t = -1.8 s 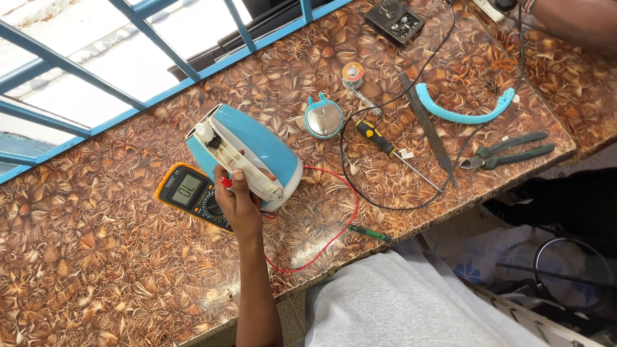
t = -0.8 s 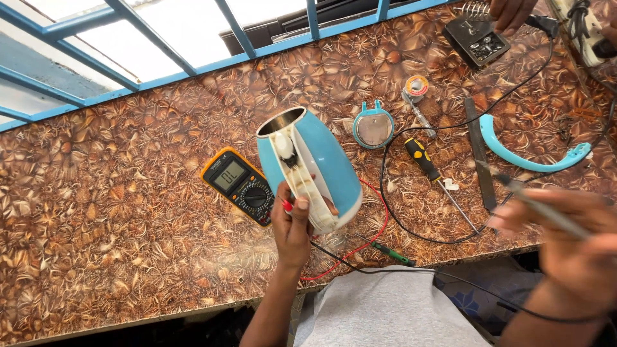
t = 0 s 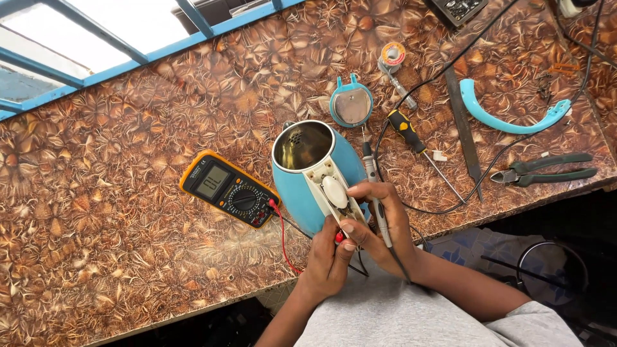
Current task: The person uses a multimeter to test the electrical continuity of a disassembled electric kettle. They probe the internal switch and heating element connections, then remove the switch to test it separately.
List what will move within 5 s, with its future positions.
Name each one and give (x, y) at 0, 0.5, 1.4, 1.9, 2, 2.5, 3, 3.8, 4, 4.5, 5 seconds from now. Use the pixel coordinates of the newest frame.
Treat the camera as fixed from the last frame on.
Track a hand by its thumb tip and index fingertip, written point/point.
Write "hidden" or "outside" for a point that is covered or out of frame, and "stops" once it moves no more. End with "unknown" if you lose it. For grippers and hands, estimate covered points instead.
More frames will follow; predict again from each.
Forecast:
blue electric kettle: (316, 179) (312, 177) (313, 181) (316, 182) (315, 184) (392, 163) (365, 173) (335, 177) (327, 180) (333, 179) (332, 177)
red and grey multimeter probe: (339, 238) (314, 239) (226, 243) (167, 279) (160, 286) (79, 308) (58, 311) (198, 226) (251, 231) (296, 212) (257, 219)
black and grey multimeter probe: (377, 198) (372, 196) (374, 195) (377, 197) (375, 200) (491, 185) (442, 178) (393, 189) (382, 194) (382, 196) (378, 191)
left hand: (349, 241)/(353, 228) (320, 240)/(335, 219) (200, 242)/(183, 224) (163, 314)/(143, 305) (161, 326)/(140, 319) (121, 333)/outside (84, 339)/(38, 341) (206, 237)/(185, 205) (272, 240)/(265, 225) (309, 212)/(317, 208) (242, 213)/(283, 211)
right hand: (347, 223)/(354, 193) (342, 221)/(350, 190) (345, 221)/(351, 190) (347, 223)/(354, 192) (348, 220)/(351, 190) (463, 206)/(478, 167) (415, 197)/(421, 163) (367, 206)/(367, 173) (358, 214)/(358, 176) (354, 215)/(355, 178) (356, 207)/(356, 169)

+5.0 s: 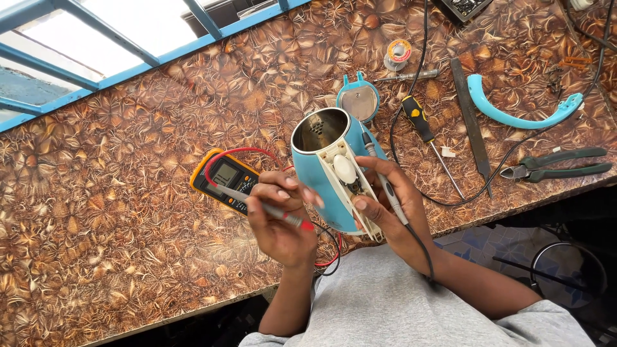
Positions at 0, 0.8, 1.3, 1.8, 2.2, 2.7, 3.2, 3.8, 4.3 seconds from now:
blue electric kettle: (337, 168) (333, 166) (334, 168) (337, 168) (348, 173) (350, 168) (350, 164) (348, 160) (350, 159)
red and grey multimeter probe: (264, 207) (287, 233) (288, 231) (294, 236) (303, 240) (297, 230) (302, 218) stops
black and grey multimeter probe: (384, 180) (380, 172) (382, 175) (393, 176) (419, 211) (410, 198) (458, 172) (435, 201) (434, 204)
left hand: (250, 202)/(289, 200) (312, 220)/(310, 210) (318, 212)/(311, 204) (325, 216)/(315, 204) (333, 218)/(325, 207) (326, 210)/(320, 201) (329, 198)/(323, 189) (332, 197)/(324, 187) (336, 194)/(327, 186)
right hand: (362, 196)/(361, 160) (355, 186)/(357, 148) (356, 187)/(358, 148) (393, 199)/(370, 150) (400, 196)/(406, 178) (387, 183)/(386, 152) (416, 171)/(392, 152) (391, 182)/(377, 170) (390, 183)/(377, 169)

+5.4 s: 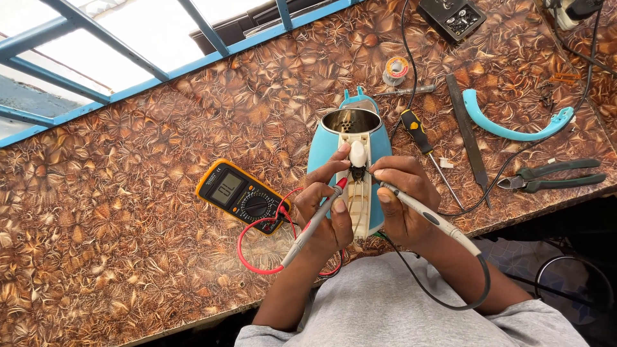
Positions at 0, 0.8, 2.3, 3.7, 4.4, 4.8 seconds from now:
blue electric kettle: (352, 170) (348, 168) (340, 174) (349, 170) stops
black and grey multimeter probe: (426, 214) (433, 207) (442, 187) (437, 188) (436, 202) (434, 202)

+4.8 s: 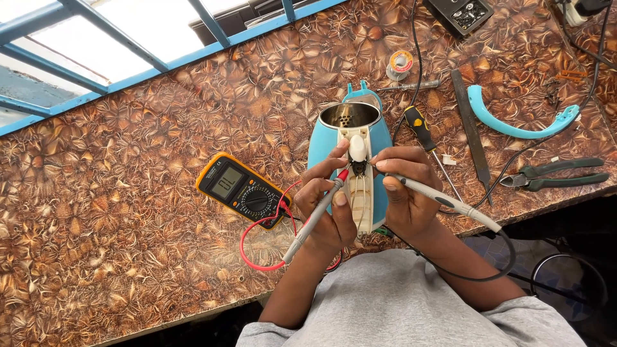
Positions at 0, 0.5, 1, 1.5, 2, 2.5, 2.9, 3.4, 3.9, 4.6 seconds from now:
blue electric kettle: (351, 164) (347, 162) (348, 161) (348, 161) (347, 160) (339, 155) (328, 142) (307, 131) (308, 134) (308, 137)
red and grey multimeter probe: (315, 217) (315, 207) (316, 198) (306, 189) (298, 180) (298, 170) (278, 138) (279, 100) (261, 106) hidden
black and grey multimeter probe: (442, 199) (428, 190) (427, 176) (424, 165) (422, 152) (424, 144) (405, 134) (365, 120) (362, 130) (359, 133)
left hand: (339, 194)/(331, 183) (340, 183)/(329, 175) (342, 174)/(330, 168) (331, 170)/(324, 161) (321, 163)/(316, 152) (319, 158)/(315, 148) (302, 125)/(299, 118) (303, 95)/(308, 91) (305, 97)/(311, 100) (308, 100)/(314, 103)
right hand: (395, 178)/(383, 166) (386, 169)/(375, 156) (385, 158)/(373, 146) (382, 149)/(369, 139) (379, 140)/(368, 132) (378, 135)/(371, 126) (364, 126)/(366, 117) (341, 116)/(352, 108) (338, 119)/(349, 112) (335, 121)/(343, 113)

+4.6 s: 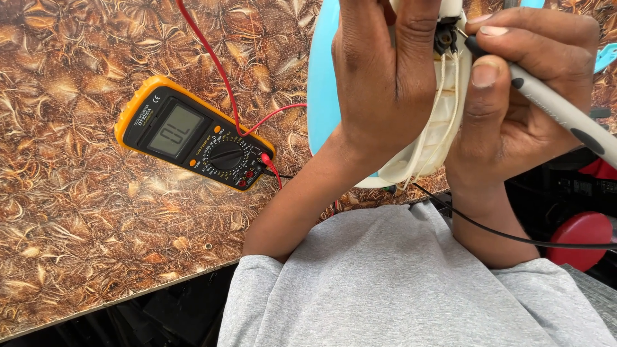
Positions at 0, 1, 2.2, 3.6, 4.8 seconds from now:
blue electric kettle: (388, 83) (389, 84) (393, 85) (397, 88) (479, 95)
black and grey multimeter probe: (550, 102) (563, 112) (557, 147) (586, 123) (589, 123)
right hand: (495, 62)/(489, 37) (491, 65)/(481, 45) (489, 71)/(482, 46) (504, 71)/(495, 43) (565, 89)/(547, 63)

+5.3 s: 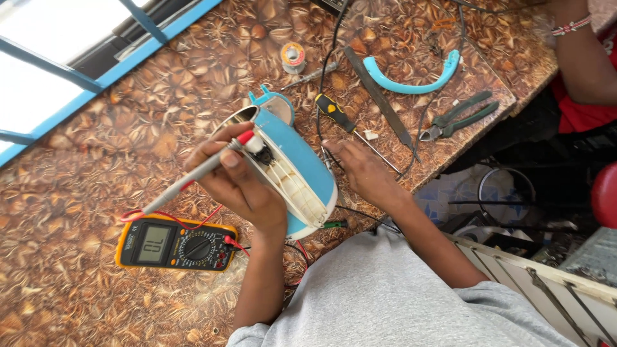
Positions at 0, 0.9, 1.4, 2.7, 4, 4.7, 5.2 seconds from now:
blue electric kettle: (278, 172) (279, 176) (266, 163) (252, 151) (240, 157) stops
red and grey multimeter probe: (197, 173) (203, 187) (225, 194) stops
black and grey multimeter probe: (327, 158) (326, 182) (326, 196) stops
black and yellow screwdriver: (353, 131) (353, 131) (353, 131) (431, 160) (391, 189) (392, 192) (403, 192)
left hand: (226, 154)/(224, 149) (227, 202)/(212, 193) (271, 221)/(287, 212) (287, 170)/(314, 159) (276, 175)/(312, 167) stops
right hand: (347, 162)/(325, 142) (317, 238)/(320, 199) (345, 145)/(338, 131) (461, 169)/(553, 124) (446, 229)/(412, 215) (457, 223)/(419, 202) (479, 221)/(440, 184)

